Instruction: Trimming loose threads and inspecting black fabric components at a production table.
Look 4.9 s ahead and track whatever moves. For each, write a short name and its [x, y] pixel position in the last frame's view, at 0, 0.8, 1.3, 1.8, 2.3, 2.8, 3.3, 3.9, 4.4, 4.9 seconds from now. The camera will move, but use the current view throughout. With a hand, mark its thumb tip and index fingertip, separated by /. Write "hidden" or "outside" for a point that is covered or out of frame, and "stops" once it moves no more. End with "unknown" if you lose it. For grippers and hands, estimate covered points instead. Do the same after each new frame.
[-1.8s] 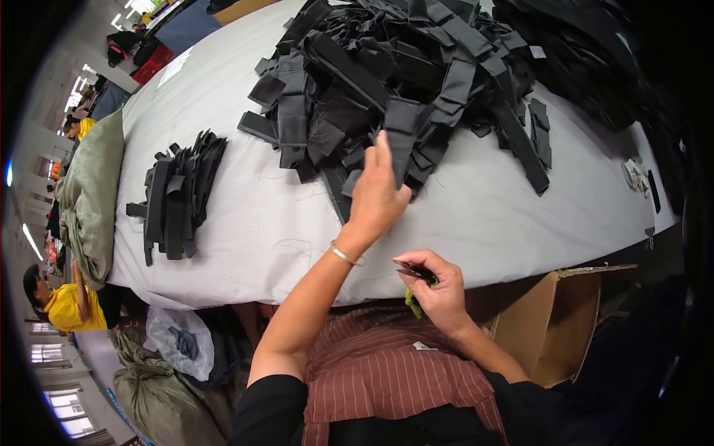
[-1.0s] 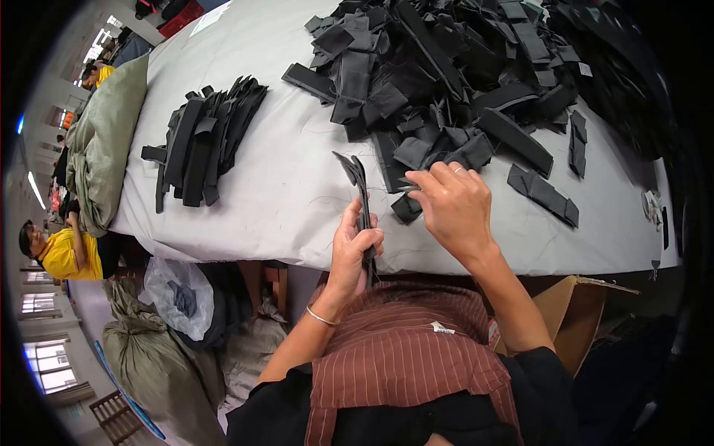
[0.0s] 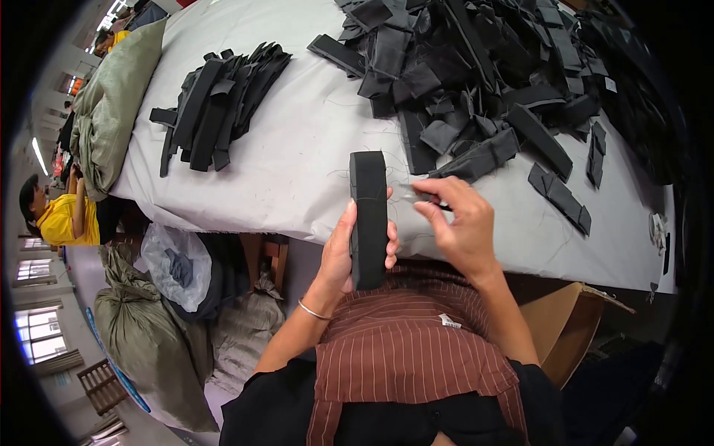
black padded fabric strap: [369, 220] [387, 235] [371, 170] [368, 180] [374, 181] [379, 182] [379, 183] [409, 207] [405, 203] [390, 185]
thread snips with neon yellow cord: [431, 198] [448, 193] [447, 193] [431, 196] [427, 204] [436, 208] [420, 226] [468, 176] [473, 172] [452, 176]
left hand: [347, 200]/[388, 194] [363, 199]/[404, 200] [395, 208]/[400, 172] [366, 192]/[381, 192] [371, 198]/[384, 197] [377, 198]/[389, 198] [380, 197]/[389, 195] [392, 239]/[405, 219] [373, 217]/[370, 203] [383, 211]/[384, 197]
right hand: [419, 204]/[419, 189] [419, 197]/[420, 180] [420, 195]/[412, 185] [417, 202]/[421, 179] [416, 210]/[414, 195] [425, 215]/[427, 202] [405, 235]/[410, 217] [441, 175]/[439, 185] [438, 176]/[438, 184] [436, 188]/[445, 163]

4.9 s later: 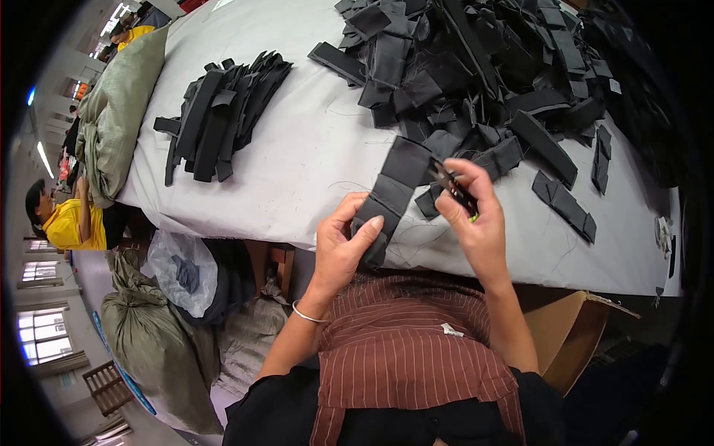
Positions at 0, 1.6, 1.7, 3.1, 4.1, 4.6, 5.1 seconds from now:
black padded fabric strap: [390, 195] [402, 193] [402, 193] [424, 196] [404, 235] stops
thread snips with neon yellow cord: [452, 186] [418, 215] [418, 214] [418, 234] [438, 215] [428, 221] [428, 221]
left hand: [383, 222]/[384, 208] [387, 227]/[386, 211] [388, 228]/[388, 212] [395, 231]/[379, 228] [399, 243]/[394, 217] [390, 229]/[398, 220] [386, 222]/[397, 219]
right hand: [436, 199]/[445, 173] [417, 218]/[421, 210] [415, 218]/[419, 210] [403, 235]/[408, 223] [415, 219]/[415, 212] [430, 228]/[432, 210] [432, 228]/[434, 210]

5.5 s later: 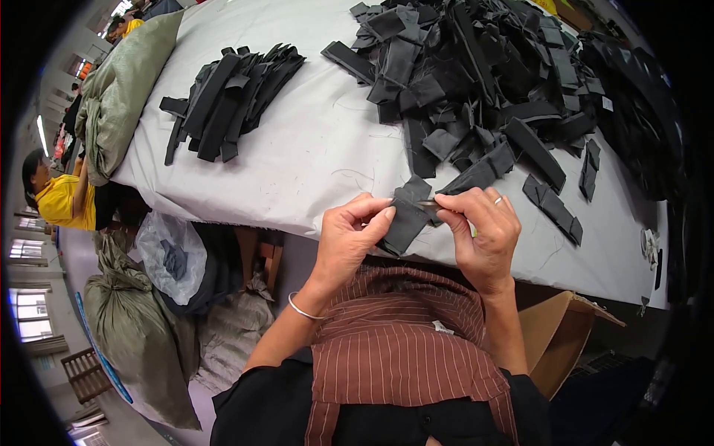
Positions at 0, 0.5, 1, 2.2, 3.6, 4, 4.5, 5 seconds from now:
black padded fabric strap: [406, 217] [409, 219] [411, 222] [375, 167] [372, 166] [380, 168] [390, 172] [393, 180]
thread snips with neon yellow cord: [433, 204] [419, 208] [417, 207] [427, 233] [427, 234] [416, 232] [411, 236] [421, 231]
left hand: [391, 209]/[397, 205] [397, 216]/[401, 206] [399, 220]/[403, 211] [371, 234]/[370, 231] [372, 232]/[373, 231] [374, 229]/[376, 221] [378, 232]/[385, 214] [382, 233]/[385, 213]
right hand: [437, 212]/[441, 199] [426, 213]/[427, 199] [426, 213]/[428, 202] [417, 243]/[421, 224] [422, 234]/[426, 227] [409, 236]/[414, 225] [405, 240]/[409, 232] [411, 237]/[413, 224]

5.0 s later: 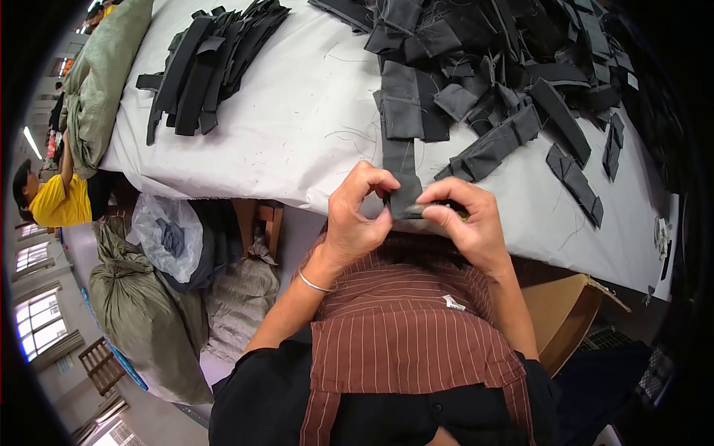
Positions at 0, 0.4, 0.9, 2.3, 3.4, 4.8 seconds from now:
black padded fabric strap: [399, 143] [395, 163] [401, 155] [398, 157] [414, 161] [403, 161]
thread snips with neon yellow cord: [433, 205] [419, 242] [418, 239] [443, 185] [423, 189] [435, 201]
left hand: [387, 204]/[390, 183] [384, 196]/[375, 175] [385, 188]/[392, 182] [389, 198]/[392, 191] [400, 208]/[404, 199] [385, 175]/[388, 156]
right hand: [421, 211]/[423, 197] [416, 230]/[410, 219] [420, 228]/[410, 215] [433, 191]/[439, 178] [420, 192]/[429, 185] [422, 199]/[418, 160]

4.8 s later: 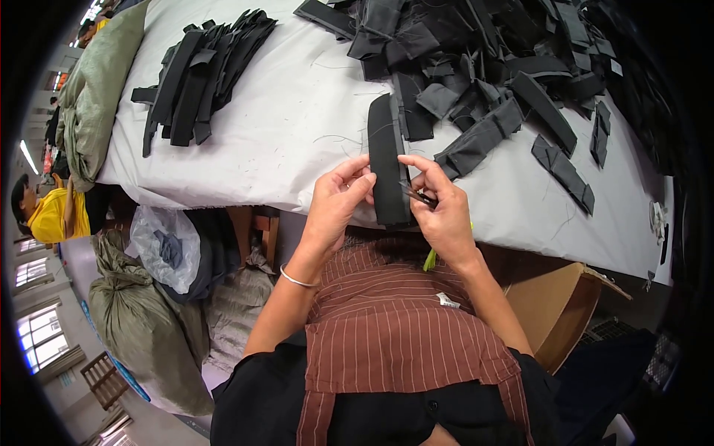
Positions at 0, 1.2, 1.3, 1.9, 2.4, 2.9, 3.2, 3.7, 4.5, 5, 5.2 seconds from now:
black padded fabric strap: [388, 162] [364, 166] [363, 168] [368, 170] [363, 169] [360, 166] [360, 165] [365, 173] [366, 181] [357, 162] [372, 178]
thread snips with neon yellow cord: [422, 197] [406, 212] [408, 208] [424, 211] [461, 194] [435, 211] [433, 210] [411, 196] [400, 195] [444, 182] [419, 181]
left hand: [372, 176]/[374, 158] [374, 163]/[364, 150] [370, 166]/[363, 154] [374, 180]/[368, 157] [373, 185]/[361, 151] [382, 194]/[357, 149] [386, 193]/[358, 148] [389, 204]/[365, 159] [389, 217]/[360, 166] [366, 173]/[357, 144] [376, 182]/[367, 155]
right hand: [409, 197]/[403, 159] [406, 211]/[387, 188] [407, 212]/[388, 189] [424, 212]/[406, 192] [441, 197]/[448, 177] [422, 213]/[427, 207] [419, 212]/[425, 207] [408, 204]/[407, 188] [405, 203]/[402, 193] [436, 193]/[435, 174] [424, 189]/[420, 169]

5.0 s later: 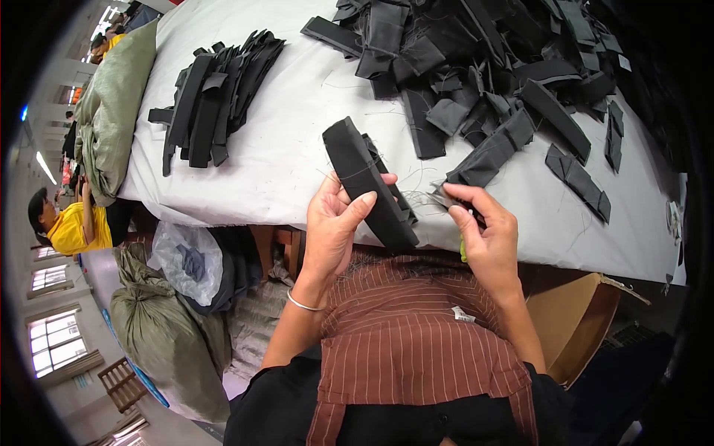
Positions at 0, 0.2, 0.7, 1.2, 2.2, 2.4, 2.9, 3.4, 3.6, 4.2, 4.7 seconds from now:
black padded fabric strap: [368, 184] [384, 198] [391, 215] [409, 227] [423, 237] [421, 232] [414, 226] [408, 219] [411, 221] [411, 238] [413, 243]
thread snips with neon yellow cord: [455, 201] [429, 200] [422, 201] [438, 202] [460, 215] [457, 209] [447, 204] [442, 197] [432, 198] [427, 211] [439, 196]
left hand: [376, 195]/[368, 165] [387, 203]/[379, 176] [389, 214]/[388, 193] [407, 224]/[409, 198] [423, 232]/[425, 203] [421, 227]/[422, 202] [412, 219]/[412, 196] [410, 213]/[403, 193] [413, 218]/[396, 181] [414, 235]/[403, 182] [413, 248]/[406, 191]
right hand: [448, 211]/[446, 192] [435, 209]/[430, 189] [431, 207]/[426, 190] [444, 211]/[445, 198] [466, 223]/[468, 211] [461, 219]/[463, 206] [450, 211]/[452, 198] [449, 202]/[451, 194] [438, 204]/[439, 195] [432, 214]/[437, 209] [445, 202]/[445, 191]

